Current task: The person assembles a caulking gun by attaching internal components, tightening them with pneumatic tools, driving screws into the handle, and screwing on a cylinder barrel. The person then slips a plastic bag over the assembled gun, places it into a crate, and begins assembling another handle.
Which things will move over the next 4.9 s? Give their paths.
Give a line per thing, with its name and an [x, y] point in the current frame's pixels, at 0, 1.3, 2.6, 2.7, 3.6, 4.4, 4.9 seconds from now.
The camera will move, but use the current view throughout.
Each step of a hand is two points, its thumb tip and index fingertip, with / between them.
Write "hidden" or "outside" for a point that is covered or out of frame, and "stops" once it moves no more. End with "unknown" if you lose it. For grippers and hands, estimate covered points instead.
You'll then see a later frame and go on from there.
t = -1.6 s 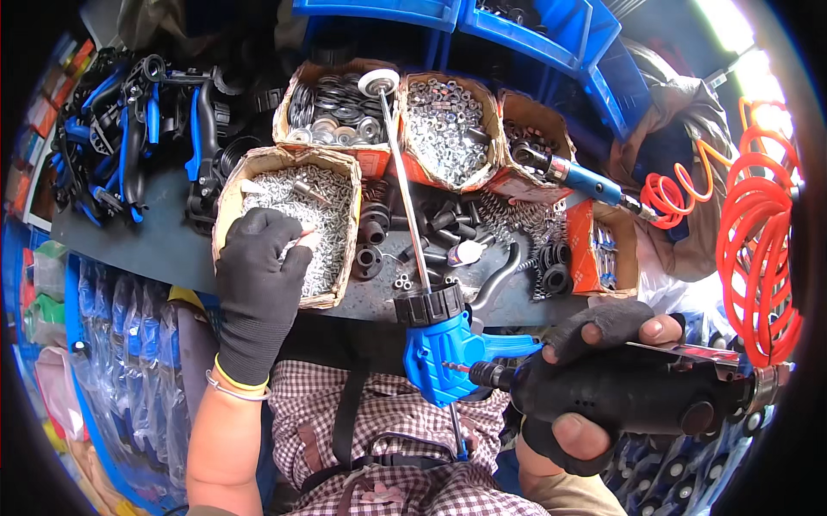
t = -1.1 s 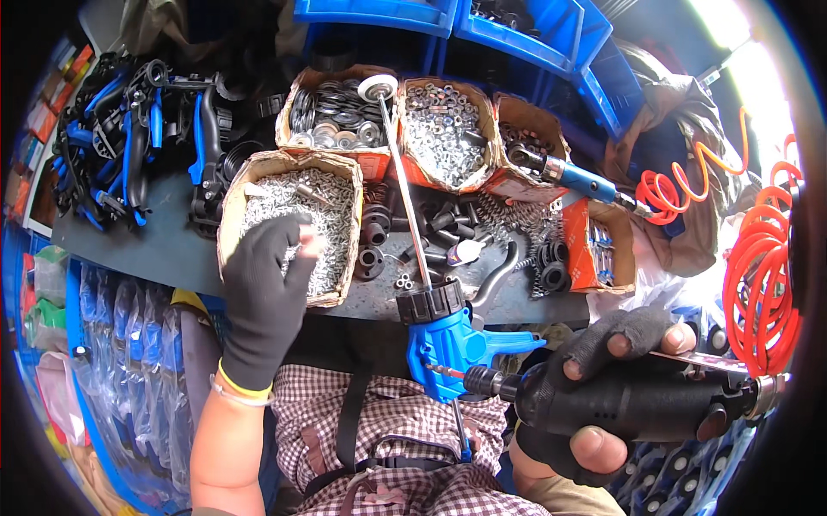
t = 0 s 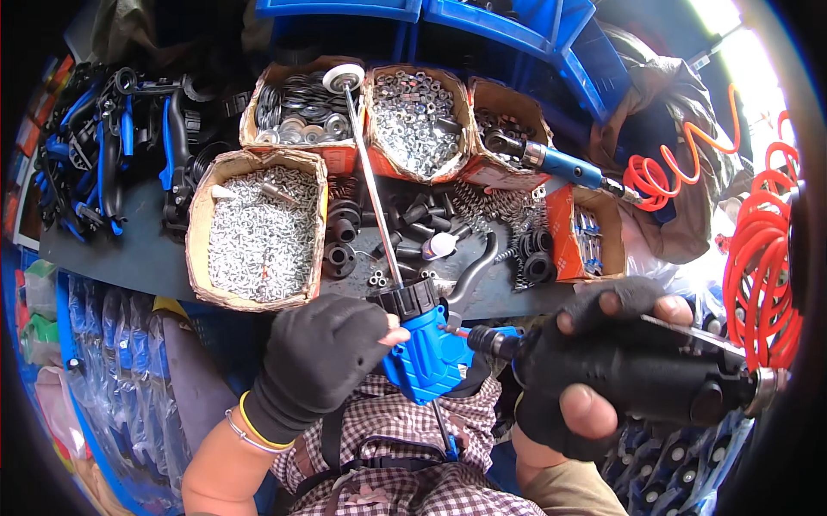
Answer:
black pneumatic screwdriver: [631, 372] [629, 343] [619, 445] [608, 446] [635, 97] hidden hidden
blue caulking gun body with plunger rod: [424, 351] [428, 348] [426, 363] [418, 364] [422, 353] outside [311, 499]
left hand: [399, 342]/[384, 326] [395, 344]/[380, 338] [413, 399]/[411, 383] [416, 399]/[383, 354] [430, 369]/[416, 322] unknown
right hand: [575, 407]/[668, 288] [583, 372]/[651, 260] [570, 498]/[678, 361] [530, 507]/[648, 391] [547, 95]/[570, 76] outside [248, 477]/[230, 448]

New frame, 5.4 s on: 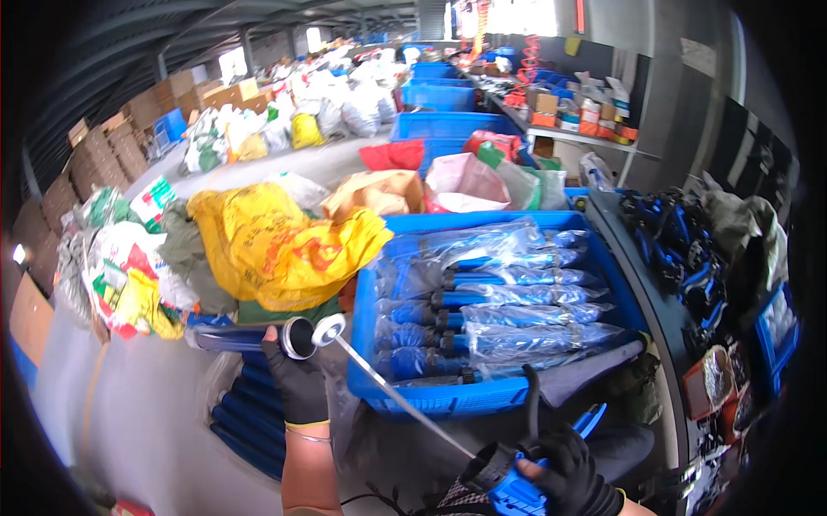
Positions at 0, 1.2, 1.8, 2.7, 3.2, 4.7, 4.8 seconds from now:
blue caulking gun body with plunger rod: [519, 493] [724, 350] [770, 334] [767, 388] [744, 347] [672, 496] [679, 496]
blue metal cylinder barrel: [246, 338] hidden [703, 457] [675, 484] [700, 488] hidden hidden
left hand: [266, 330]/[281, 320] [699, 412]/[724, 368] [759, 361]/[747, 368] [757, 402]/[748, 404] [744, 344]/[737, 361] [680, 493]/[679, 491] [680, 494]/[684, 489]

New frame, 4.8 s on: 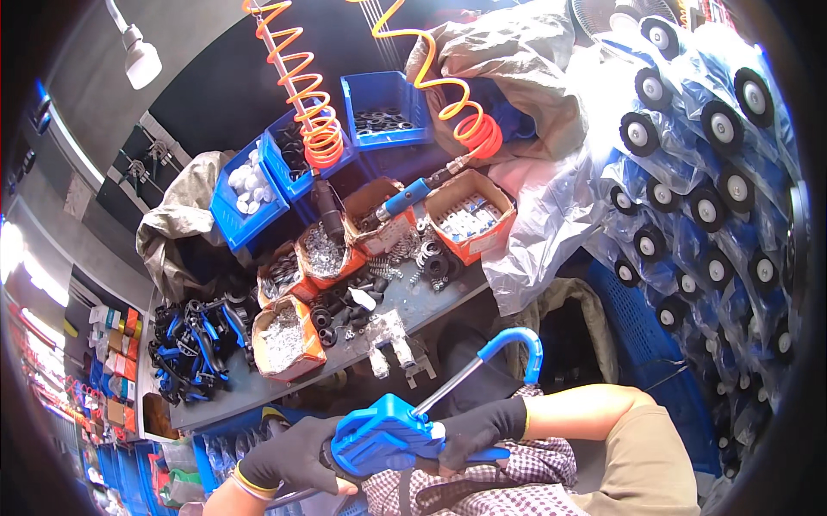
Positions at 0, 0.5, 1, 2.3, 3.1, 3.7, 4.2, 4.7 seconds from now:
blue caulking gun body with plunger rod: [382, 437] [389, 435] [392, 435] [402, 435] [403, 405] [428, 408] [438, 385] [619, 211]
left hand: [358, 492]/[374, 430] [363, 492]/[382, 428] [367, 490]/[384, 425] [374, 486]/[386, 423] [396, 460]/[388, 404] [402, 458]/[404, 395] [426, 435]/[428, 371] [506, 298]/[520, 272]
right hand: [449, 478]/[431, 473] [451, 475]/[431, 471] [455, 479]/[441, 474] [456, 476]/[436, 472] [435, 347]/[452, 347] [533, 437]/[453, 430] [479, 425]/[465, 407] [572, 340]/[575, 279]

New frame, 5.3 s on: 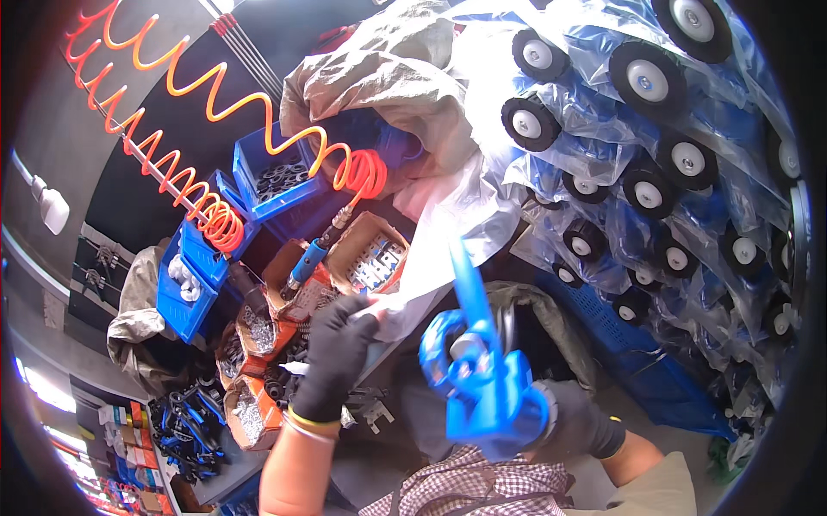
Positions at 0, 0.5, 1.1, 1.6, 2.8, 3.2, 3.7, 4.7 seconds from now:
blue caulking gun body with plunger rod: [491, 402] [396, 435] [385, 455] [200, 340] [212, 478] [223, 469] outside outside
blue metal cylinder barrel: [549, 419] [473, 442] [460, 457] [374, 498] outside outside outside outside
clear plastic bag: [439, 252] [424, 250] [373, 302] [220, 319] [217, 460] [235, 469] outside outside
left hand: [381, 310]/[383, 303] [340, 269]/[328, 297] [275, 321]/[268, 310] [337, 471]/[322, 433] outside outside outside outside
right hand: [510, 458]/[507, 410] [466, 470]/[454, 426] [435, 478]/[431, 435] [298, 455]/[290, 365] [301, 482]/[293, 477] outside outside outside

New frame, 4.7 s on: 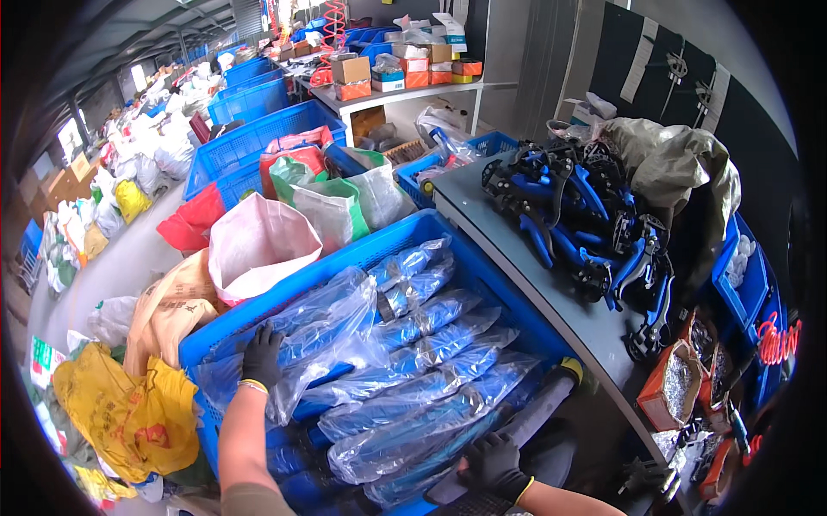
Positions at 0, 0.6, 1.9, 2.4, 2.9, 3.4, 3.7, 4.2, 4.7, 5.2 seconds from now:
blue caulking gun body with plunger rod: [339, 310] [396, 267] hidden hidden hidden hidden hidden hidden hidden hidden
blue metal cylinder barrel: [265, 359] [302, 326] hidden hidden hidden hidden hidden hidden hidden hidden
clear plastic bag: [317, 333] [350, 299] hidden hidden hidden hidden hidden hidden hidden hidden
black caulking gun handle with blue trigger: hidden hidden [657, 429] [676, 448] [660, 458] [657, 464] [650, 459] [656, 447] [685, 437] [693, 436]
small coil spring: hidden hidden hidden hidden hidden hidden hidden hidden [708, 399] [715, 417]
left hand: [280, 366]/[279, 339] [315, 344]/[303, 303] [644, 427]/[654, 420] [676, 465]/[676, 444] [663, 436]/[662, 440] [666, 448]/[662, 446] [659, 436]/[649, 445] [663, 429]/[656, 440] [693, 426]/[690, 421] [698, 426]/[700, 414]
right hand: [459, 471]/[467, 452] [456, 478]/[463, 456] [644, 478]/[672, 433] [683, 471]/[676, 461] [676, 444]/[680, 442] [684, 439]/[693, 417] [676, 386]/[674, 386] [682, 383]/[679, 381] [711, 398]/[709, 398] [713, 427]/[715, 422]

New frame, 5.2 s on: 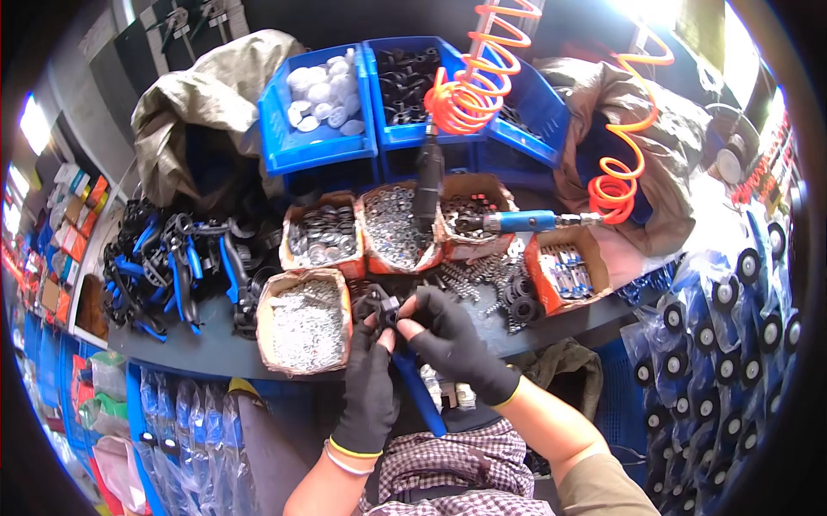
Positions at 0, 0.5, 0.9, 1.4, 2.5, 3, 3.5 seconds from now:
black caulking gun handle with blue trigger: [398, 346] [441, 377] [539, 359] [552, 363] [559, 389] [540, 405] [537, 343]
metal release plate with blue tip: hidden hidden hidden [577, 342] [572, 380] [542, 413] [542, 311]
steel plunger rod with blue hook: hidden hidden hidden hidden hidden [618, 338] [544, 382]
left hand: [388, 335]/[386, 313] [454, 404]/[438, 373] [541, 348]/[531, 333] [549, 340]/[542, 328] [565, 392]/[556, 359] [549, 422]/[543, 383] [551, 328]/[527, 294]
right hand: [405, 326]/[405, 316] [513, 351]/[509, 317] [569, 261]/[564, 251] [582, 365]/[587, 346] [591, 398]/[601, 369] [603, 389]/[596, 389] [584, 457]/[591, 431]

